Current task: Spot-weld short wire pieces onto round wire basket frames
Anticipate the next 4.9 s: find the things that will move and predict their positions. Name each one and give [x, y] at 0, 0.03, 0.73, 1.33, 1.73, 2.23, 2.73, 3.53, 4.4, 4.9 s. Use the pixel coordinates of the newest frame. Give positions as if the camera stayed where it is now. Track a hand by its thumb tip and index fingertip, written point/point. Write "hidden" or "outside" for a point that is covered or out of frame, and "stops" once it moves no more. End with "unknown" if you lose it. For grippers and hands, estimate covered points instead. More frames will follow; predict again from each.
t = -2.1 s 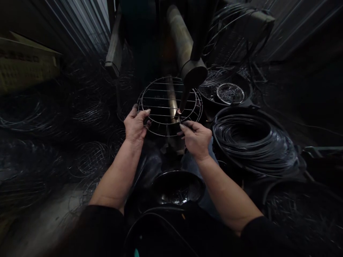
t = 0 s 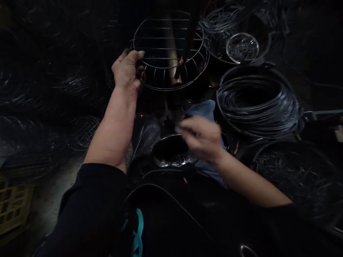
round wire basket frame: [170, 51] [169, 50] [166, 54] [164, 53] [165, 54] [169, 53] [168, 49] [171, 57] [169, 59] [162, 78]
short wire piece: hidden hidden hidden [179, 154] [180, 127] [173, 81] [176, 75] [178, 80] [178, 82] hidden
left hand: [140, 52]/[133, 50] [139, 52]/[133, 50] [139, 54]/[126, 46] [139, 54]/[127, 50] [142, 56]/[127, 50] [146, 57]/[131, 52] [146, 54]/[133, 50] [147, 54]/[135, 51] [146, 57]/[134, 53] [137, 88]/[126, 87]
right hand: [177, 130]/[172, 128] [172, 142]/[168, 141] [178, 159]/[174, 162] [177, 154]/[174, 148] [181, 127]/[179, 125] [177, 82]/[175, 80] [180, 74]/[178, 75] [180, 81]/[178, 78] [184, 83]/[183, 79] [211, 127]/[213, 119]

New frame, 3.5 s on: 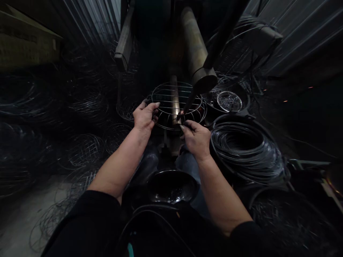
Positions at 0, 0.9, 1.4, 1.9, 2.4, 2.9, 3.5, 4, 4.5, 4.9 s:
round wire basket frame: [176, 106] [175, 108] [168, 120] [164, 136] [161, 130] [164, 129] [155, 133] [139, 138] [158, 132] [173, 136]
left hand: [159, 103]/[150, 98] [158, 104]/[149, 99] [147, 125]/[138, 122] [139, 147]/[136, 147] [142, 141]/[143, 137] [146, 135]/[147, 126] [136, 135]/[137, 125] [120, 143]/[119, 128] [139, 139]/[138, 129] [156, 140]/[151, 127]
right hand: [182, 126]/[181, 123] [185, 129]/[184, 124] [207, 168]/[208, 160] [192, 184]/[188, 176] [193, 184]/[188, 178] [193, 185]/[189, 176] [192, 182]/[188, 175] [188, 177]/[189, 167] [180, 140]/[179, 134] [179, 136]/[182, 131]

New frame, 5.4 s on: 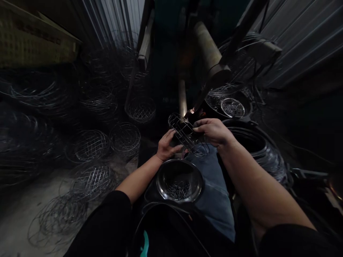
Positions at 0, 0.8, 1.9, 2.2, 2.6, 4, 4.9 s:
round wire basket frame: [188, 135] [182, 131] [185, 123] [187, 124] stops
left hand: [183, 147]/[179, 133] [182, 135]/[179, 132] [185, 129]/[184, 125] [183, 131]/[182, 125] [183, 130]/[181, 123] [185, 130]/[181, 127] [182, 129]/[179, 126]
right hand: [191, 130]/[193, 127] [201, 143]/[197, 139] [205, 133]/[206, 131] [208, 132]/[208, 130] [207, 127]/[207, 125] [206, 125]/[205, 123] [210, 124]/[207, 123]

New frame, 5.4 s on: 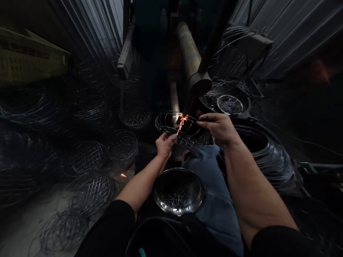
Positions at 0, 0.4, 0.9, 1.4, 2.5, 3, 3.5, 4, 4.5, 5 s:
left hand: [177, 134]/[172, 132] [177, 135]/[174, 134] [175, 135]/[172, 135] [175, 134]/[173, 136] [178, 144]/[174, 137] [178, 140]/[177, 131] [177, 140]/[176, 130] [178, 140]/[172, 128] stops
right hand: [196, 123]/[198, 121] [198, 126]/[200, 123] [202, 128]/[202, 125] [195, 123]/[197, 120] [207, 132]/[204, 127] [207, 136]/[208, 131] [203, 131]/[206, 126] [197, 131]/[196, 128] [188, 120]/[190, 119] [198, 129]/[197, 125]

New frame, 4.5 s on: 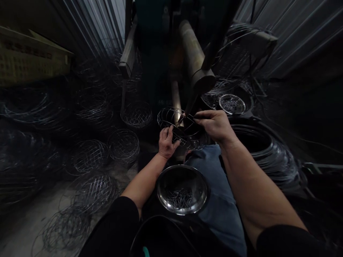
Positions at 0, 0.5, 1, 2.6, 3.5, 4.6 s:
right hand: [190, 119]/[191, 118] [199, 127]/[199, 124] [203, 134]/[201, 130] [203, 129]/[202, 126] [199, 124]/[200, 123] [196, 119]/[198, 118]

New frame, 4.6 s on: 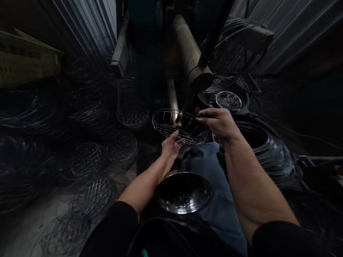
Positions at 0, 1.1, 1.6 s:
round wire basket frame: [180, 126] [179, 127] [168, 136]
left hand: [178, 131]/[177, 135] [174, 132]/[177, 136] [159, 138]/[168, 140]
right hand: [195, 118]/[196, 117] [207, 126]/[207, 122] [206, 153]/[205, 150]

